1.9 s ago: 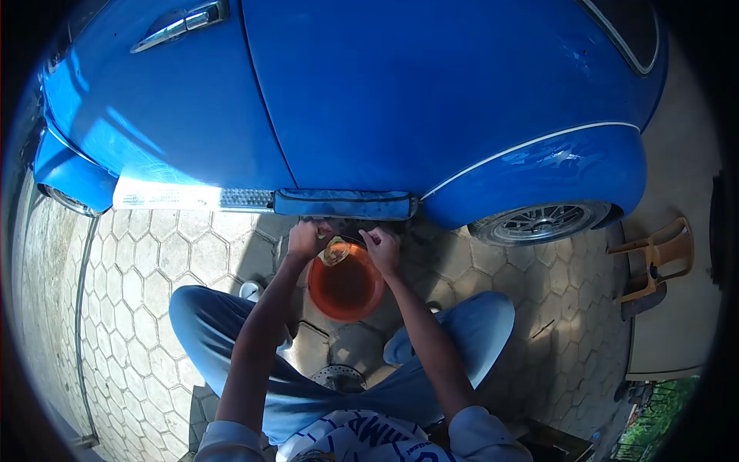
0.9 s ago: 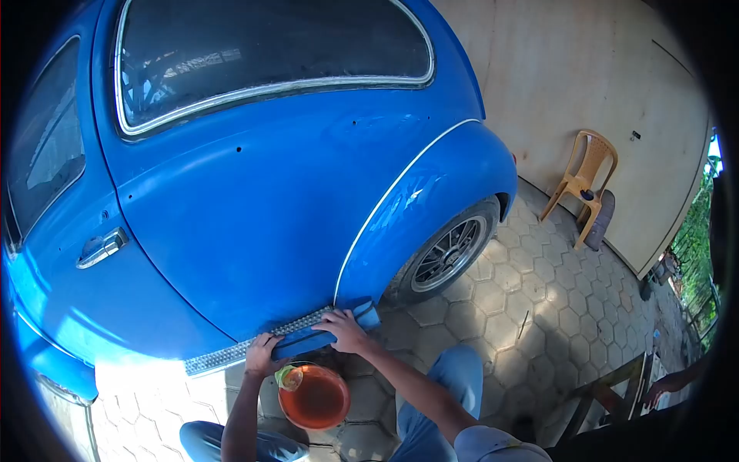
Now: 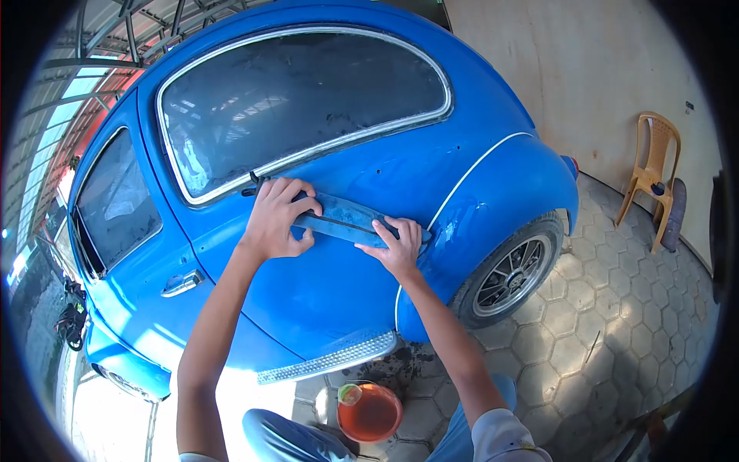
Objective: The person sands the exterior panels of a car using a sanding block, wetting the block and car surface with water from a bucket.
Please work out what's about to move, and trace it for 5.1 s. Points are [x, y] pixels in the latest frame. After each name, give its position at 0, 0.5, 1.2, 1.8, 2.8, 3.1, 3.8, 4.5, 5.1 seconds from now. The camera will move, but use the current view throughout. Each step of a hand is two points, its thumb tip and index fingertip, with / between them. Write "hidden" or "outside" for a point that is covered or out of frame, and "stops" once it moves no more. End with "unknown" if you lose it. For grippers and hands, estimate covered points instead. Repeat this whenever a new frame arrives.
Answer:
long blue sanding block: [341, 219] [365, 186] [320, 168] [252, 202] [402, 158] [371, 228] [327, 225] [210, 225] [254, 251]
left hand: [306, 234]/[313, 216] [357, 203]/[331, 179] [310, 195]/[278, 179] [242, 230]/[207, 218] [382, 178]/[380, 139] [345, 249]/[350, 218] [294, 250]/[296, 222] [195, 259]/[181, 231] [236, 278]/[219, 252]
right hand: [356, 244]/[373, 220] [389, 208]/[403, 173] [342, 183]/[356, 143] [266, 218]/[270, 171] [420, 177]/[440, 139] [387, 243]/[409, 207] [347, 242]/[354, 208] [228, 233]/[221, 203] [273, 268]/[270, 239]

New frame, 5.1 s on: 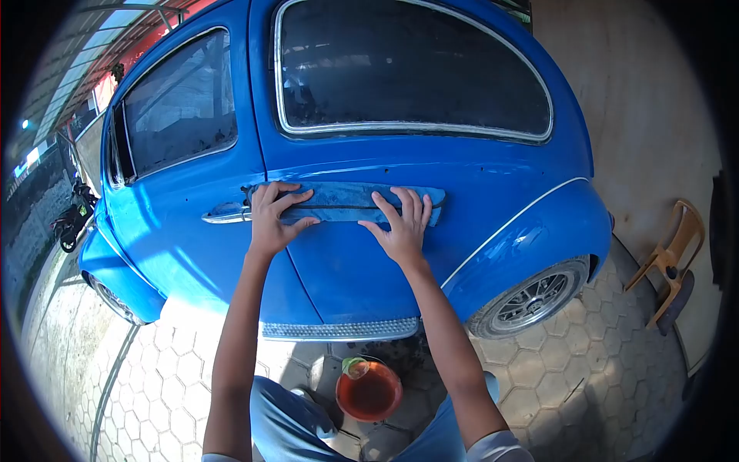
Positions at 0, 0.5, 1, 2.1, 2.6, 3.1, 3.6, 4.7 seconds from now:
long blue sanding block: [344, 202] [378, 250] [500, 165] [423, 270] [389, 288] [358, 203] [344, 233] [378, 216]
left hand: [316, 225]/[308, 192] [350, 271]/[344, 251] [484, 178]/[490, 151] [378, 289]/[397, 282] [351, 301]/[372, 292] [318, 221]/[338, 204] [319, 255]/[322, 237] [329, 236]/[352, 210]
right hand: [359, 225]/[371, 196] [410, 258]/[396, 248] [519, 187]/[527, 166] [439, 262]/[447, 261] [405, 283]/[420, 280] [386, 185]/[396, 193] [369, 221]/[381, 228] [406, 203]/[419, 205]

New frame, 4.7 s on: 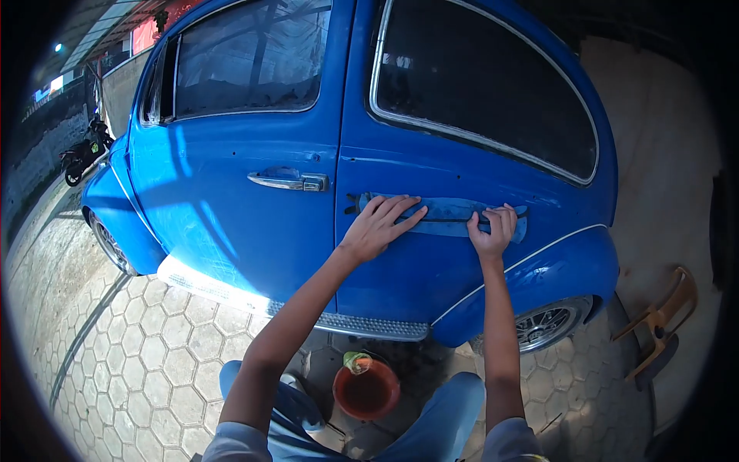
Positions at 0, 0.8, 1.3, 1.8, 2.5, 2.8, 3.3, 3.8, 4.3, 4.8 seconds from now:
long blue sanding block: [445, 217] [337, 130] [510, 157] [530, 175] [568, 259] [562, 247] [558, 253] [530, 303] [563, 268] [580, 252]
left hand: [391, 226]/[423, 206] [278, 152]/[291, 124] [473, 157]/[497, 134] [494, 167]/[519, 150] [548, 271]/[558, 249] [543, 271]/[547, 249] [538, 276]/[543, 253] [495, 321]/[510, 310] [538, 284]/[551, 265] [561, 268]/[572, 249]
right hand: [471, 212]/[482, 217] [346, 120]/[366, 118] [532, 158]/[542, 167] [537, 203]/[557, 180] [579, 267]/[592, 247] [571, 234]/[586, 222] [568, 240]/[583, 234] [537, 302]/[554, 295] [578, 260]/[588, 255] [596, 244]/[603, 241]

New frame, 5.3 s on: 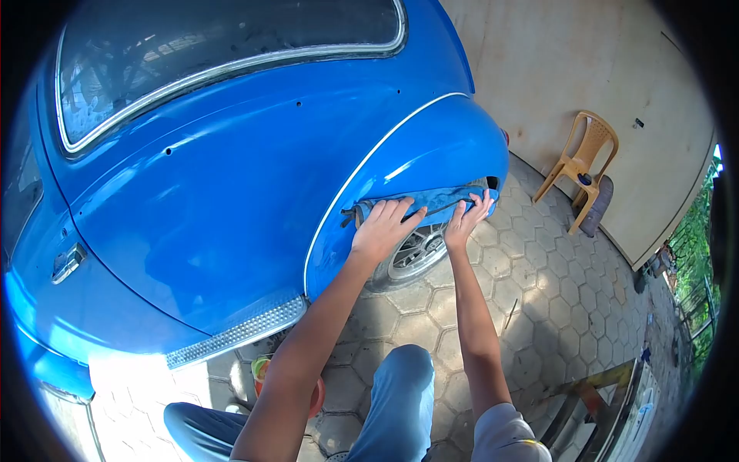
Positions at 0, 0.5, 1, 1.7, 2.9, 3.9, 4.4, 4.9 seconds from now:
long blue sanding block: [427, 206] [411, 156] [384, 159] [367, 273] [308, 264] [348, 284] [352, 271] [391, 150]
left hand: [398, 224]/[423, 208] [401, 195]/[391, 162] [377, 197]/[357, 174] [349, 299]/[346, 299] [317, 290]/[300, 282] [347, 312]/[336, 310] [337, 303]/[329, 298] [382, 185]/[366, 162]
right hand: [461, 200]/[471, 193] [434, 130]/[445, 119] [402, 125]/[411, 114] [374, 269]/[380, 257] [306, 246]/[307, 246] [342, 293]/[340, 281] [350, 281]/[357, 265] [409, 126]/[411, 110]

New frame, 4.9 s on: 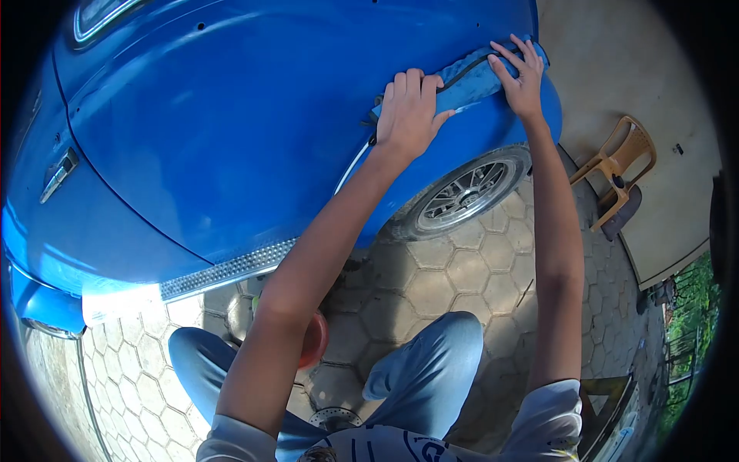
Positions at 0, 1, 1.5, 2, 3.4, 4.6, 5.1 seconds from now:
long blue sanding block: [464, 80] [474, 122] [442, 119] [311, 193] [87, 60] outside [106, 56]
left hand: [450, 113]/[437, 83] [436, 143]/[444, 117] [405, 161]/[403, 132] [281, 230]/[274, 209] unknown
right hand: [486, 61]/[489, 46] [504, 119]/[514, 106] [456, 117]/[482, 88] [363, 198]/[354, 157] [113, 52]/[113, 17] outside [161, 4]/outside

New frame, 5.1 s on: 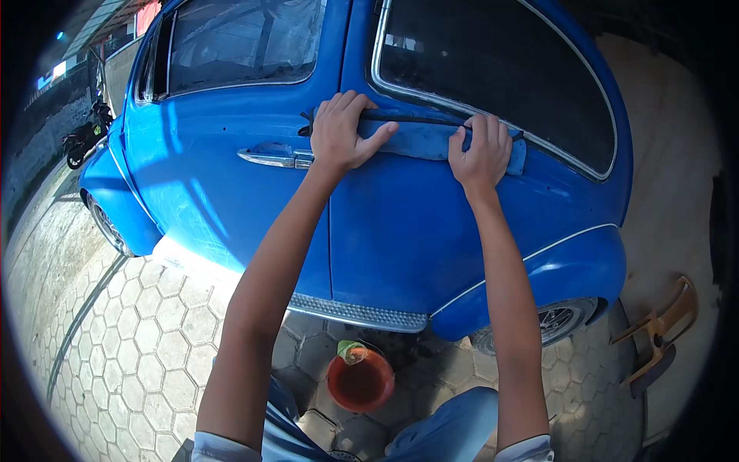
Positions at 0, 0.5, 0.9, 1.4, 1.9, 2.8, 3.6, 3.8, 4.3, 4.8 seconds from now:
long blue sanding block: [416, 133] [421, 169] [410, 235] [446, 169] [446, 152] [493, 229] [523, 231] [481, 255] [420, 242] [382, 193]
left hand: [399, 124]/[368, 116] [382, 135]/[373, 145] [371, 230]/[366, 230] [411, 139]/[404, 139] [410, 122]/[404, 124] [473, 207]/[473, 208] [520, 220]/[512, 212] [463, 251]/[458, 241] [389, 241]/[393, 225] [340, 191]/[346, 181]
right hand: [461, 131]/[470, 130] [458, 173]/[466, 175] [439, 235]/[447, 229] [481, 174]/[489, 167] [486, 149]/[494, 141] [519, 235]/[522, 230] [544, 240]/[550, 235] [505, 259]/[511, 252] [454, 244]/[457, 238] [425, 186]/[430, 174]

